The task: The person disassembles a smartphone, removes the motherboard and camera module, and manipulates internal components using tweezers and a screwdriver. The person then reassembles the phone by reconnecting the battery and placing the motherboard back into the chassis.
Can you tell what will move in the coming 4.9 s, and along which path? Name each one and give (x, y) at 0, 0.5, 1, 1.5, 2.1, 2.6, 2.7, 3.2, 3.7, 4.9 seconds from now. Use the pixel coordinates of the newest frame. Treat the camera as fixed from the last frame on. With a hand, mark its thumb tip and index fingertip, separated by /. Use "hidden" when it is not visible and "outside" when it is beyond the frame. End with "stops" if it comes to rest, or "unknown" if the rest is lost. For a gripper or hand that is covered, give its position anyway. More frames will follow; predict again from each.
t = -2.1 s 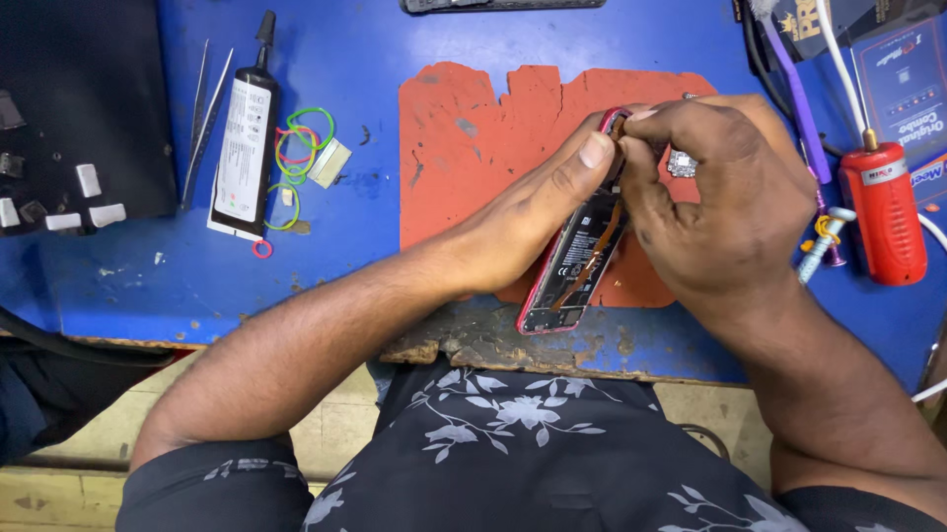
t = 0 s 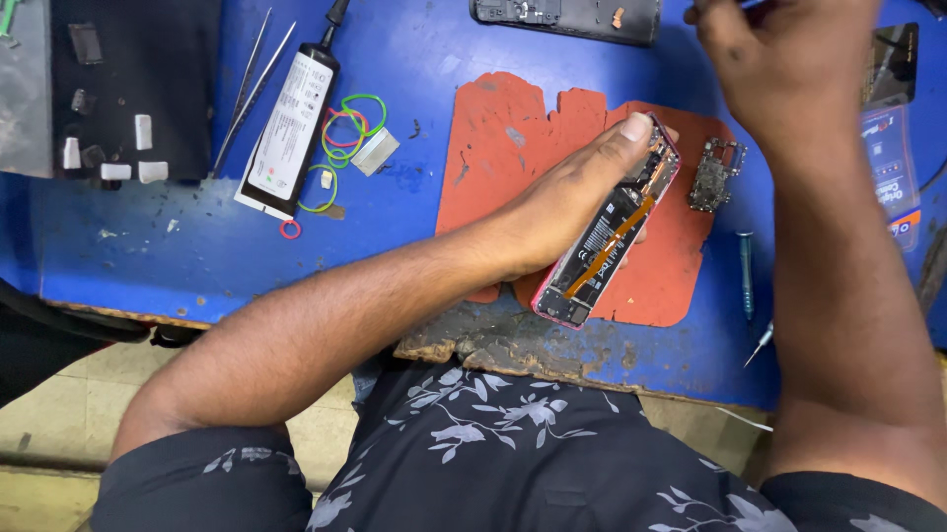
opened red smartphone: (607, 225) (603, 227) (603, 237) (605, 226) (614, 196) (613, 205) (613, 204) (610, 198) (612, 180) (618, 212)
left hand: (634, 119)/(668, 159) (628, 106)/(673, 135) (648, 133)/(666, 101) (642, 130)/(656, 101) (613, 82)/(661, 153) (630, 93)/(668, 134) (633, 90)/(673, 114) (626, 83)/(661, 137) (617, 81)/(671, 145) (648, 128)/(679, 188)

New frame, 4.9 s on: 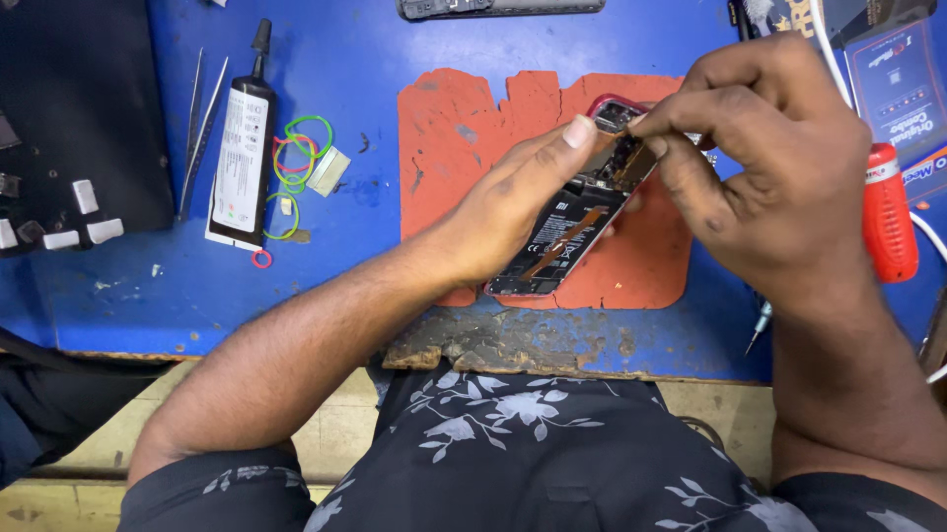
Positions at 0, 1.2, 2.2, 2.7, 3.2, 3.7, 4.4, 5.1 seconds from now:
opened red smartphone: (580, 204) (540, 178) (609, 212) (609, 212) (609, 212) (591, 226) stops
metal tweezers: (198, 133) (198, 133) (198, 133) (401, 137) (677, 143) (753, 107) (734, 128) (723, 133)
left hand: (573, 120)/(636, 173) (583, 183)/(606, 76) (344, 99)/(351, 113) (326, 122)/(327, 80) (635, 188)/(633, 136) (580, 279)/(590, 168) (586, 276)/(605, 169) (585, 276)/(606, 170)
right hand: (673, 137)/(664, 132) outside (781, 239)/(794, 235) (727, 178)/(743, 172) (717, 130)/(716, 125) (719, 163)/(722, 135) (691, 172)/(705, 147) (694, 171)/(706, 149)

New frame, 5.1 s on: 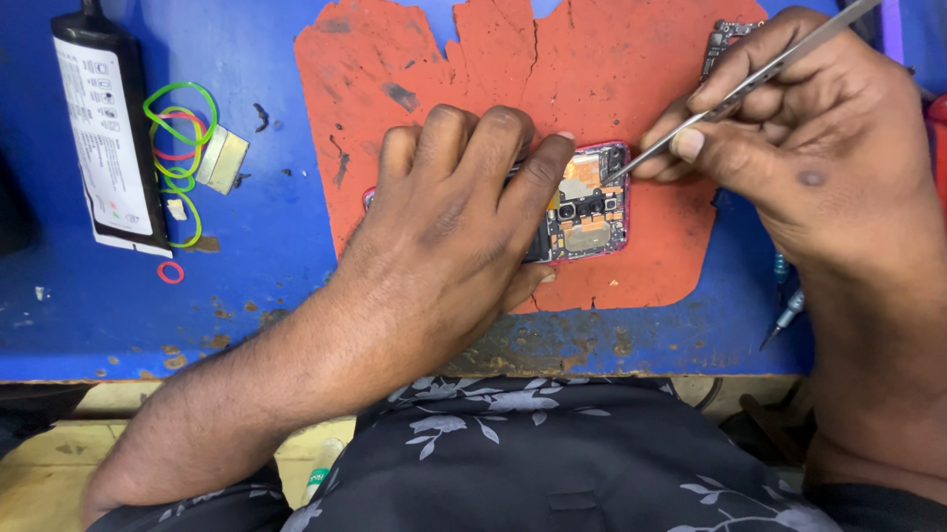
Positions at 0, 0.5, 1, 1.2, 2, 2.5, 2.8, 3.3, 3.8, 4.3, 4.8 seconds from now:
metal tweezers: (747, 89) (746, 88) (754, 94) (751, 96) (733, 100) (732, 99) (735, 96) (733, 91) (770, 105) stops
left hand: (535, 282)/(560, 141) (532, 286)/(557, 141) (532, 288)/(559, 140) (529, 288)/(555, 141) (525, 282)/(556, 143) (525, 272)/(561, 144) (527, 254)/(567, 145) (526, 265)/(571, 143) (532, 291)/(568, 139) unknown
right hand: (701, 124)/(723, 91) (701, 123)/(723, 90) (699, 135)/(723, 94) (697, 137)/(721, 97) (689, 130)/(715, 99) (694, 129)/(718, 97) (704, 124)/(723, 92) (707, 130)/(718, 93) (731, 134)/(765, 88) (710, 151)/(738, 118) (703, 152)/(733, 123)

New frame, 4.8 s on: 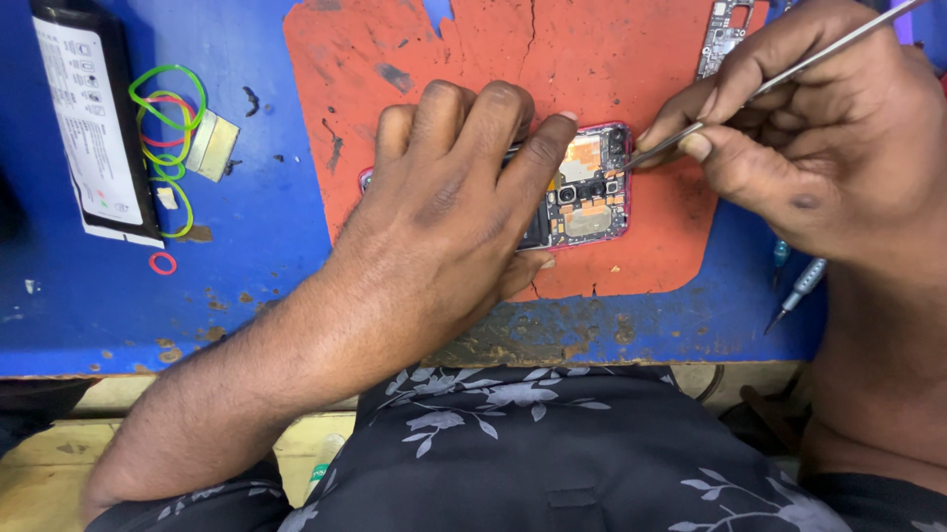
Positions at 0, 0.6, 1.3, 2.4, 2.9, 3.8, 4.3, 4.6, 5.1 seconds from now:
metal tweezers: (772, 83) (778, 100) (790, 117) (780, 142) (761, 85) (758, 80) (794, 186) (793, 177) (786, 179)
left hand: (531, 275)/(563, 120) (529, 275)/(563, 122) (528, 277)/(560, 123) (530, 280)/(560, 122) (529, 277)/(567, 126) (523, 272)/(566, 120) (532, 257)/(557, 103) (551, 259)/(552, 110) (558, 260)/(553, 109)
right hand: (700, 131)/(731, 100) (702, 147)/(739, 106) (686, 157)/(734, 120) (671, 169)/(710, 163) (700, 115)/(731, 80) (721, 99)/(750, 68) (729, 191)/(769, 178) (722, 179)/(755, 165) (725, 179)/(758, 165)

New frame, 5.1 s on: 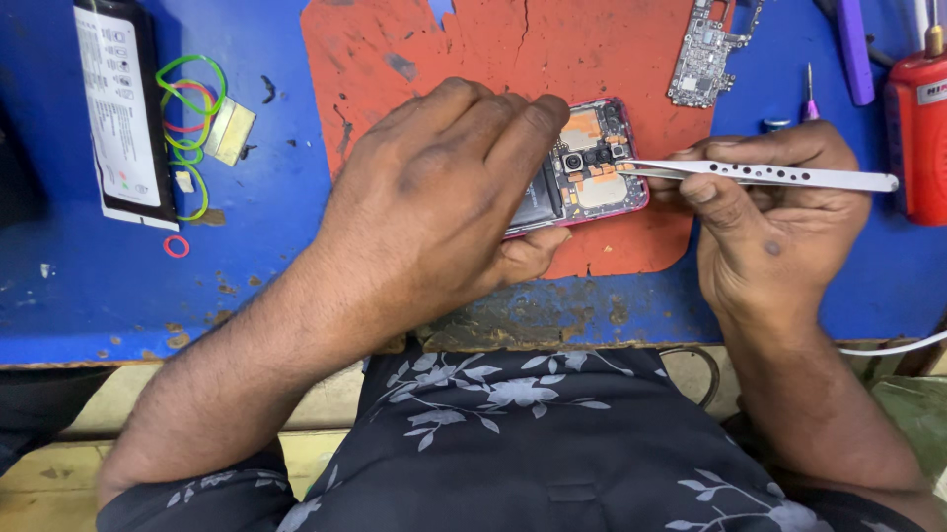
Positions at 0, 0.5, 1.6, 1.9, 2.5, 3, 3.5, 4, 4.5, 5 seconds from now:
left hand: (553, 245)/(551, 101) (552, 236)/(548, 104) (557, 242)/(550, 117) (558, 243)/(548, 123) unknown
right hand: (704, 173)/(734, 162) (705, 171)/(744, 164) (704, 181)/(748, 166) (694, 179)/(740, 169) (706, 172)/(749, 167) (700, 185)/(749, 175) (695, 180)/(742, 172) (691, 180)/(733, 165) (690, 182)/(735, 173) (682, 185)/(730, 173)

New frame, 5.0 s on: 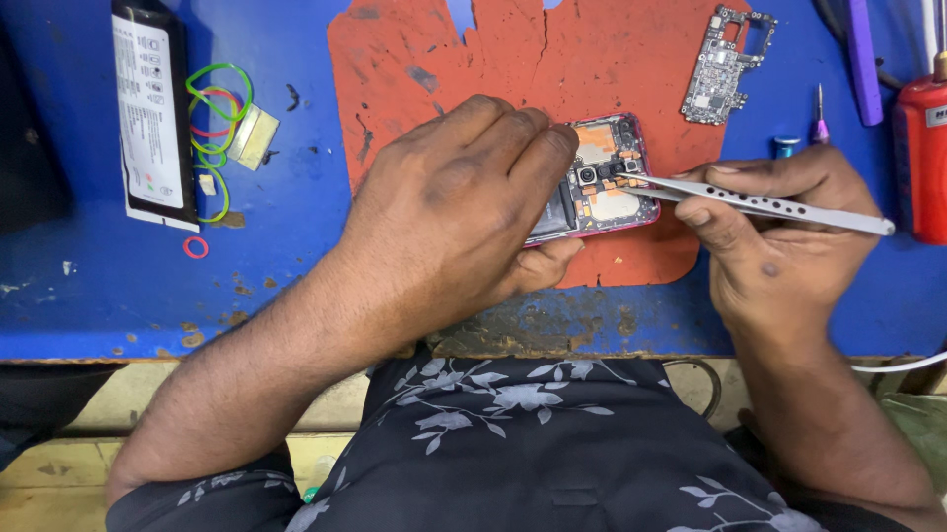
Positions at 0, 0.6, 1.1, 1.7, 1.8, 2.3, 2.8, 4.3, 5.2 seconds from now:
metal tweezers: (759, 204) (760, 206) (760, 205) (771, 196) (774, 192) (778, 179) (769, 208) (747, 212) (650, 240)
left hand: (563, 254)/(557, 140) (563, 256)/(557, 142) (565, 253)/(560, 143) (564, 255)/(559, 142) (565, 254)/(560, 140) (564, 255)/(559, 141) (565, 253)/(558, 142) (560, 257)/(550, 159) (566, 264)/(546, 156)
right hand: (690, 198)/(737, 188) (693, 197)/(742, 187) (695, 197)/(744, 187) (691, 195)/(741, 183) (690, 194)/(739, 180) (699, 177)/(730, 169) (689, 205)/(734, 182) (656, 213)/(704, 182) (606, 253)/(632, 237)

